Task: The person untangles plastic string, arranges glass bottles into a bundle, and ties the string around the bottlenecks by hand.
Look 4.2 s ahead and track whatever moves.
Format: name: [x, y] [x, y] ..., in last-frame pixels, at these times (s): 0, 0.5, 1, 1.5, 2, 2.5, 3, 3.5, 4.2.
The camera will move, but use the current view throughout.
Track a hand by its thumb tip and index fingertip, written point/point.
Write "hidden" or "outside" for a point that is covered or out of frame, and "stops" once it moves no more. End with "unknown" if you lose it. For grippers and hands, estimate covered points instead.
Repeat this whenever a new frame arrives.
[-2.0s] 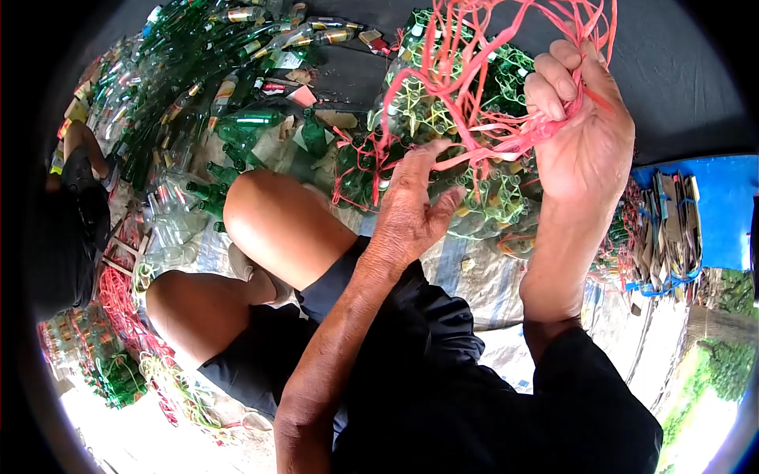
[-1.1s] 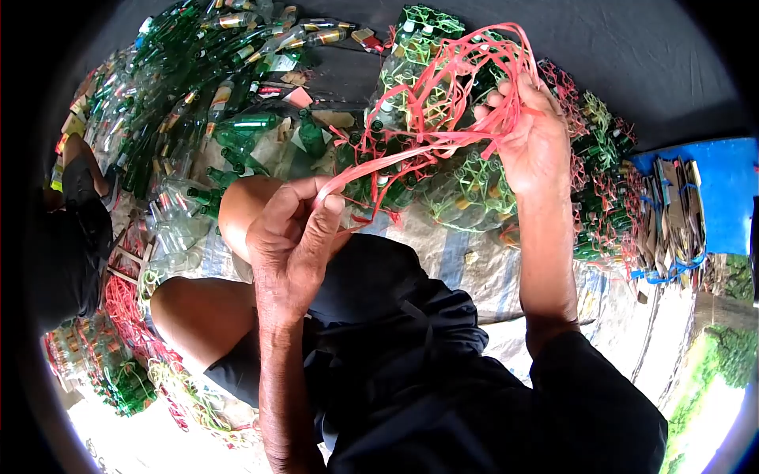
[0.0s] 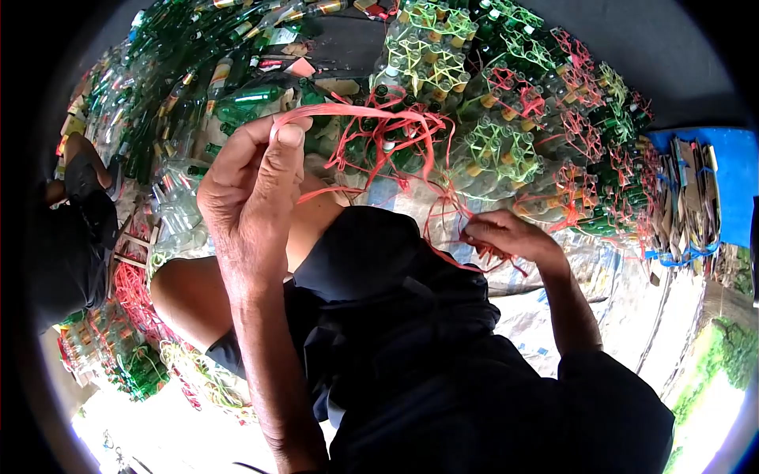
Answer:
long red plastic string: [326, 110] [339, 135] [234, 48] [214, 98] [197, 359] [183, 276] [175, 230] [170, 243] [189, 322]
tangled bunch of red plastic string: [465, 231] [497, 268] [559, 218] [618, 274] [492, 255] [449, 245] [387, 187] [395, 186] [416, 227]
left hand: [286, 125]/[302, 117] [295, 127]/[296, 101] [92, 181]/[74, 139] unknown
right hand: [471, 228]/[469, 241] [494, 266]/[496, 279] [593, 206]/[588, 216] [706, 263]/[673, 245] [523, 204]/[511, 222] [430, 199]/[432, 200] [395, 157]/[395, 167] [400, 141]/[410, 135] [408, 219]/[411, 220]

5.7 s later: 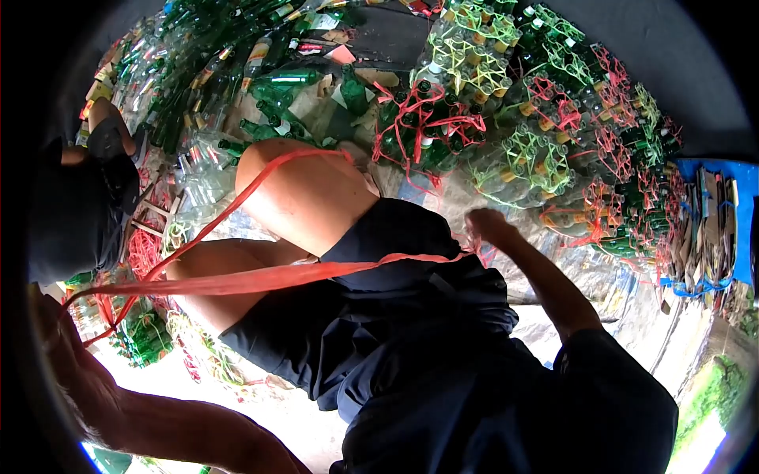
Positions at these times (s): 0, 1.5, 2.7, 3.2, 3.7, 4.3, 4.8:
long red plastic string: [213, 286] [212, 301] [199, 118] [177, 158] [185, 166] [135, 192] [215, 239]
right hand: [471, 229]/[474, 226] [399, 84]/[391, 80] [439, 2]/[396, 37] [514, 8]/[487, 17] [474, 103]/[466, 115] [266, 214]/[246, 188] [340, 158]/[354, 162]

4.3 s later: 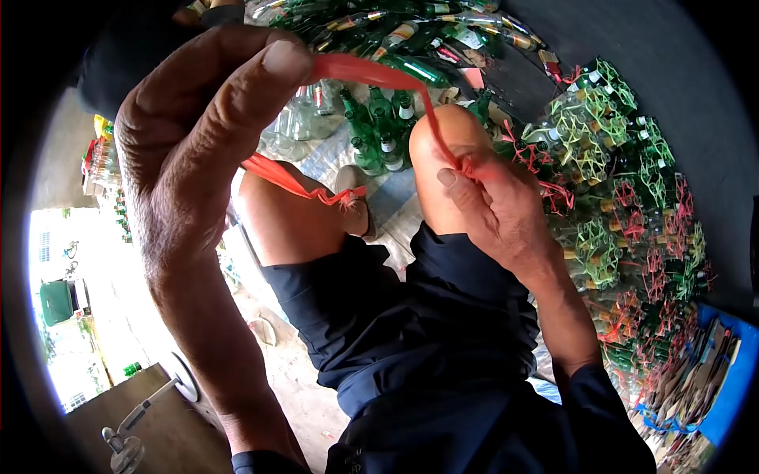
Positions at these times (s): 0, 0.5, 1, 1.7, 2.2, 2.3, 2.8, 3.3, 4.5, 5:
long red plastic string: [374, 73] [401, 176] [430, 167] [411, 98] [403, 93] [401, 92] [403, 84] [383, 62] [370, 111] [398, 123]
left hand: [268, 55]/[287, 39] [293, 173]/[291, 182] [326, 174]/[333, 169] [325, 91]/[327, 94] [350, 101]/[352, 104] [353, 100]/[356, 104] [346, 97]/[350, 102] [332, 81]/[331, 86] [348, 126]/[350, 129] [352, 144]/[353, 145]
right hand: [446, 185]/[449, 153] [528, 182]/[527, 189] [550, 182]/[555, 201] [516, 136]/[512, 144] [489, 138]/[485, 142] [484, 137]/[480, 141] [485, 120]/[485, 124] [433, 72]/[432, 81] [415, 102]/[415, 105] [430, 134]/[429, 136]

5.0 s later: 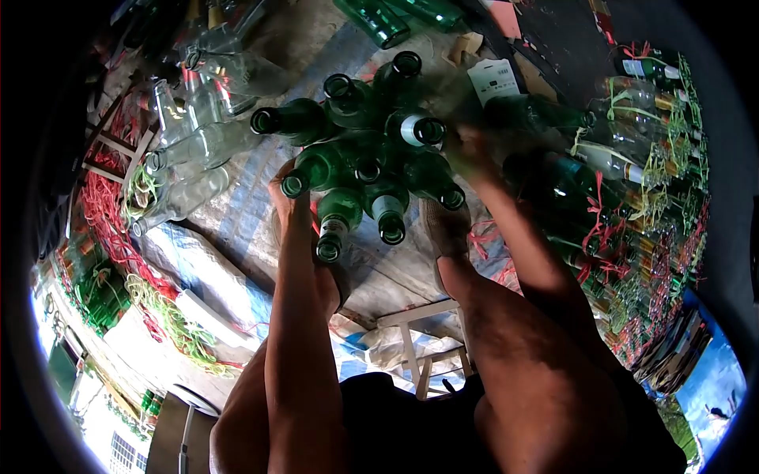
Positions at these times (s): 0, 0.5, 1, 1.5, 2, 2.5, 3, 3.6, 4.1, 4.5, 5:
long red plastic string: [385, 116] [438, 137] [438, 132] [445, 156] [447, 163] [438, 163] [371, 223] [405, 212] [425, 206] [424, 203] [428, 196]
left hand: [303, 160]/[304, 155] [312, 187]/[312, 184] [333, 228]/[337, 234] [344, 223]/[341, 229] [363, 223]/[366, 225] [382, 224]/[387, 222] [397, 226]/[396, 226] [423, 212]/[431, 206] [431, 204]/[437, 204] [432, 203]/[440, 205] [433, 199]/[428, 201]
right hand: [443, 131]/[439, 130] [450, 165]/[448, 164] [448, 175]/[448, 173] [460, 199]/[465, 190] [449, 209]/[466, 200] [438, 201]/[454, 192] [451, 213]/[457, 204] [455, 242]/[454, 231] [461, 235]/[462, 229] [440, 217]/[431, 217] [450, 192]/[448, 202]

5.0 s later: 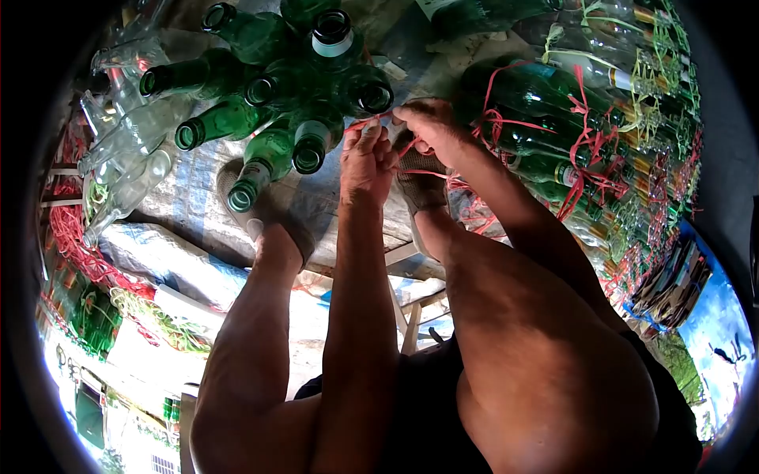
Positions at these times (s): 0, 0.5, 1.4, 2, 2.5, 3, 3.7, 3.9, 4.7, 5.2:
long red plastic string: [372, 120] [375, 123] [393, 89] [384, 62] [383, 81] [383, 88] [396, 111] [396, 113] [401, 120] [393, 97]
left hand: [377, 121]/[373, 125] [386, 115]/[381, 111] [386, 108]/[381, 117] [384, 103]/[377, 115] [382, 109]/[379, 116] [383, 102]/[380, 116] [385, 102]/[382, 116] [384, 103]/[382, 118] [385, 109]/[384, 123] [382, 104]/[382, 116]
right hand: [398, 111]/[398, 123] [400, 104]/[398, 111] [420, 56]/[406, 71] [422, 55]/[407, 52] [388, 99]/[384, 102] [393, 118]/[396, 120] [422, 125]/[431, 130] [416, 125]/[427, 131] [422, 134]/[435, 144] [418, 67]/[424, 77]

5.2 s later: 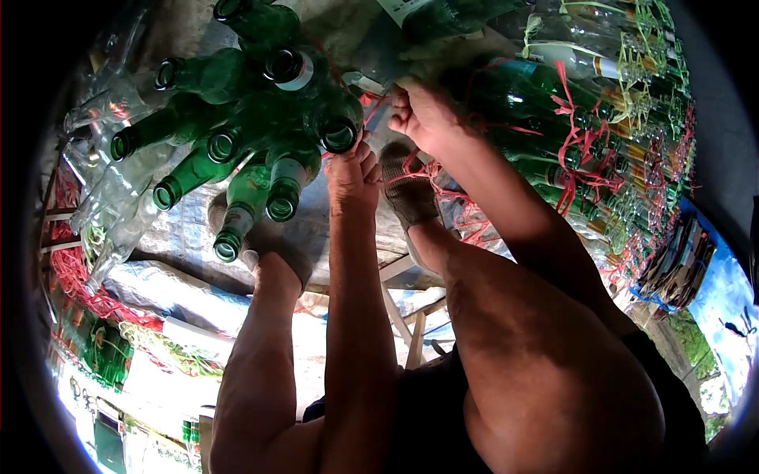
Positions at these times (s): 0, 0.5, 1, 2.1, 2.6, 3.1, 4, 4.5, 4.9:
long red plastic string: [369, 116] [361, 92] [372, 91] [343, 81] [378, 101] [384, 131] [369, 117] [373, 130] [376, 139]
left hand: [359, 125]/[360, 136] [354, 133]/[338, 154] [354, 132]/[342, 147] [348, 146]/[342, 156] [344, 150]/[347, 150] [358, 144]/[357, 133] [361, 144]/[360, 140] [349, 140]/[346, 141] [356, 160]/[350, 155]
right hand: [391, 81]/[399, 91] [383, 63]/[385, 72] [399, 48]/[390, 61] [345, 41]/[348, 53] [387, 50]/[382, 60] [402, 104]/[402, 116] [377, 118]/[382, 119] [371, 109]/[374, 109] [380, 132]/[381, 138]

